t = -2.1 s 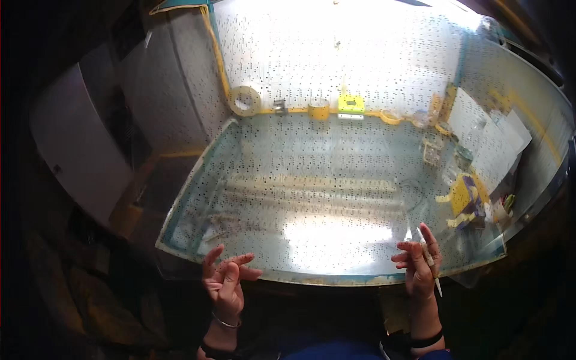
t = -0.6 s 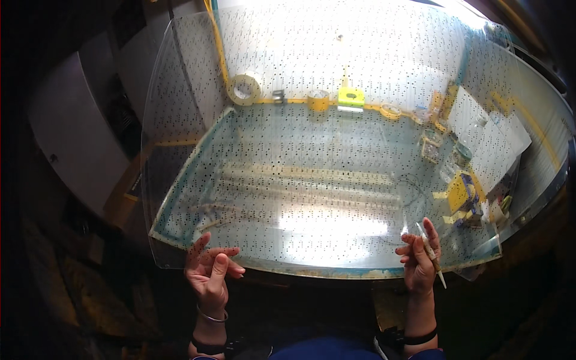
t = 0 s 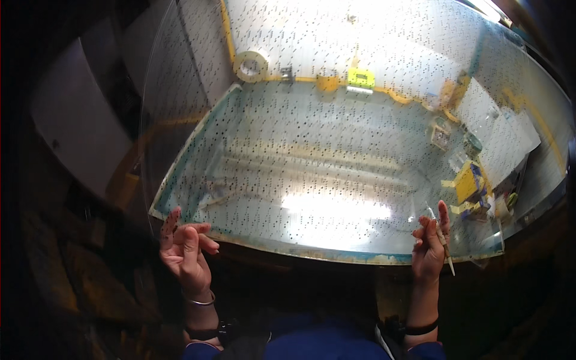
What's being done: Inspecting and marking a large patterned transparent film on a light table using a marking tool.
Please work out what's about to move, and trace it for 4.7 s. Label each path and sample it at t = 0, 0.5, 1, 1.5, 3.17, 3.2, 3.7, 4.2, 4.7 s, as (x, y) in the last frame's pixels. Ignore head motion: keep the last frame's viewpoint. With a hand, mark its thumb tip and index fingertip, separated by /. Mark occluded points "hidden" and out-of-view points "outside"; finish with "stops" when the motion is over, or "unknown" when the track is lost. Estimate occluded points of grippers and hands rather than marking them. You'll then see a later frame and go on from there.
transparent film with fine dot pattern: (320, 126) (307, 134) (316, 116) (322, 107) (303, 130) (304, 126) (300, 118) (294, 114) (331, 111)
white pen-like marking tool: (444, 243) (440, 247) (436, 250) (432, 249) (433, 260) (432, 258) (428, 257) stops
left hand: (189, 230)/(177, 205) (183, 235)/(172, 212) (180, 236)/(171, 216) (177, 236)/(171, 218) (187, 238)/(192, 228) (183, 241)/(191, 226) (182, 226)/(186, 205) (182, 225)/(186, 207) (177, 210)/(180, 200)
right hand: (437, 221)/(438, 204) (434, 225)/(438, 207) (429, 228)/(431, 211) (427, 228)/(431, 212) (431, 239)/(437, 225) (430, 238)/(435, 225) (422, 239)/(428, 226) (422, 238)/(429, 224) (418, 242)/(419, 222)

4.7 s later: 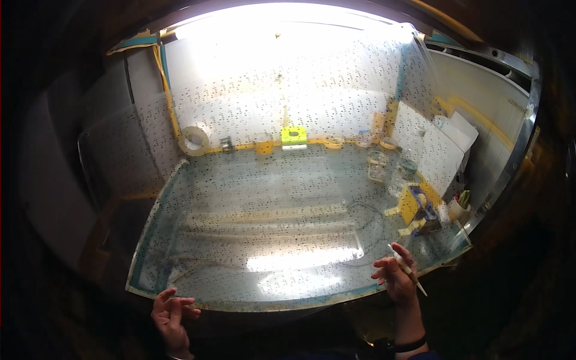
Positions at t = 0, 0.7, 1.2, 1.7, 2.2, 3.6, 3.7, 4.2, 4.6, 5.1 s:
transparent film with fine dot pattern: (275, 180) (273, 164) (277, 151) (278, 149) (279, 148) (268, 160) (267, 159) (266, 160) (265, 167) (271, 217)
white pen-like marking tool: (408, 271) (411, 264) (412, 260) (413, 259) (414, 258) (415, 254) (415, 254) (417, 256) (417, 258) (404, 252)
left hand: (173, 298)/(173, 289) (179, 291)/(175, 281) (180, 291)/(180, 278) (181, 290)/(180, 277) (181, 289)/(180, 276) (181, 291)/(178, 280) (181, 291)/(178, 280) (178, 289)/(176, 279) (175, 291)/(173, 280) (165, 277)/(148, 261)
right hand: (394, 261)/(391, 243) (396, 257)/(395, 237) (394, 252)/(393, 234) (395, 252)/(394, 233) (395, 251)/(395, 231) (400, 247)/(402, 226) (400, 247)/(402, 226) (396, 247)/(398, 226) (395, 249)/(400, 226) (390, 240)/(390, 224)

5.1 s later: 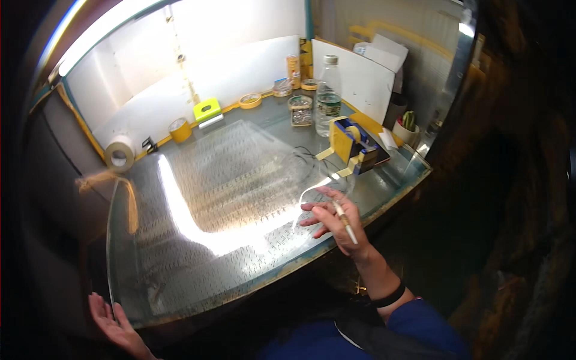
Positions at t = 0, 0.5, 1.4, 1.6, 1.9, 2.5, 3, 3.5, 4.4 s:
transparent film with fine dot pattern: (216, 216) (217, 203) stops
transparent film with rows of black circuit patterns: hidden hidden hidden hidden hidden hidden (102, 316) (120, 249) (175, 243)
white pen-like marking tool: (344, 219) (355, 215) (328, 234) (323, 232) (329, 228) (324, 232) (319, 235) (323, 236) (314, 230)
left hand: (115, 307)/(97, 295) (182, 299)/(174, 284) (113, 339)/(103, 332) (147, 348)/(129, 333) (161, 333)/(152, 328) (153, 334)/(153, 334) (88, 299)/(89, 298) (164, 331)/(160, 325) (118, 352)/(127, 339)
right hand: (319, 209)/(318, 190) (319, 214)/(343, 187) (312, 215)/(306, 206) (307, 215)/(303, 203) (310, 213)/(307, 202) (309, 219)/(305, 207) (302, 219)/(299, 210) (306, 218)/(303, 211) (296, 219)/(296, 206)

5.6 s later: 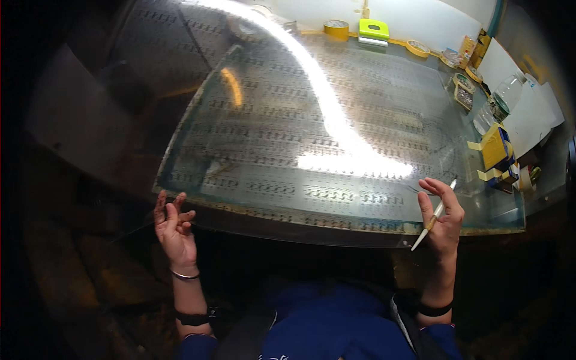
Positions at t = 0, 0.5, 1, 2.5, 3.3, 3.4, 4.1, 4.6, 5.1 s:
transparent film with rows of black circuit patterns: (270, 117) (286, 116) (315, 98) (318, 72) (327, 58) (328, 59) (308, 60) (281, 64) (295, 32)
white pen-like marking tool: (434, 216) (452, 217) (459, 231) (458, 235) (444, 239) (445, 236) (464, 212) (473, 215) (466, 214)
left hand: (166, 206)/(164, 191) (172, 204)/(169, 186) (172, 205)/(168, 186) (171, 203)/(164, 183) (179, 187)/(172, 170) (183, 186)/(176, 168) (213, 187)/(192, 156) (173, 187)/(161, 156) (193, 196)/(179, 173)
right hand: (423, 195)/(430, 181) (442, 191)/(449, 169) (446, 208)/(455, 189) (447, 216)/(451, 193) (419, 248)/(436, 176) (428, 236)/(436, 170) (460, 186)/(467, 166) (470, 187)/(478, 170) (462, 189)/(472, 172)

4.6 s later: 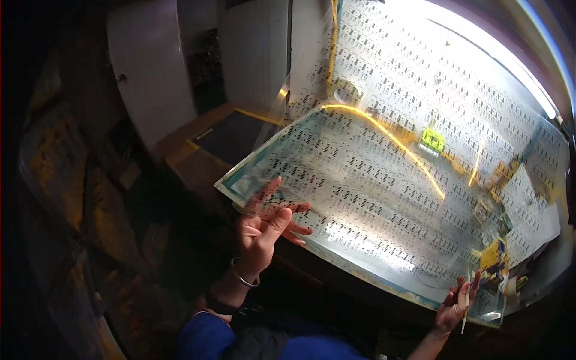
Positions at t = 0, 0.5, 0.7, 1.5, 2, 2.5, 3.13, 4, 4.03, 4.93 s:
transparent film with rows of black circuit patterns: (400, 162) (414, 140) (412, 144) (412, 134) (411, 132) (399, 151) (400, 160) (416, 166) (417, 166) (425, 158)
left hand: (285, 211)/(277, 177) (279, 223)/(274, 196) (279, 228)/(274, 204) (278, 229)/(273, 203) (275, 226)/(270, 202) (281, 210)/(279, 183) (285, 207)/(281, 177) (279, 200)/(273, 173) (279, 200)/(273, 173) (273, 206)/(267, 180)
right hand: (472, 282)/(480, 272) (466, 283)/(474, 273) (464, 284)/(474, 275) (463, 283)/(471, 275) (456, 286)/(461, 278) (465, 288)/(476, 277) (469, 285)/(479, 275) (465, 285)/(473, 274) stops

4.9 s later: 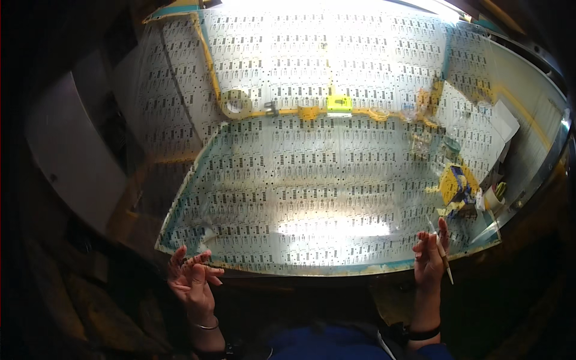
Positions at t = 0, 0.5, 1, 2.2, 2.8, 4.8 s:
transparent film with rows of black circuit patterns: (315, 144) (331, 135) (327, 133) (302, 121) (299, 122) (293, 195)
white pen-like marking tool: (443, 253) (444, 254) (444, 253) (443, 252) (442, 252) (449, 242)
left hand: (197, 265)/(183, 244) (194, 265)/(181, 244) (196, 266)/(184, 245) (205, 271)/(191, 252) (203, 268)/(193, 253) (188, 189)/(192, 197)
right hand: (436, 235)/(439, 219) (436, 236)/(436, 220) (437, 236)/(436, 221) (435, 236)/(439, 221) (435, 236)/(439, 221) (440, 224)/(438, 209)

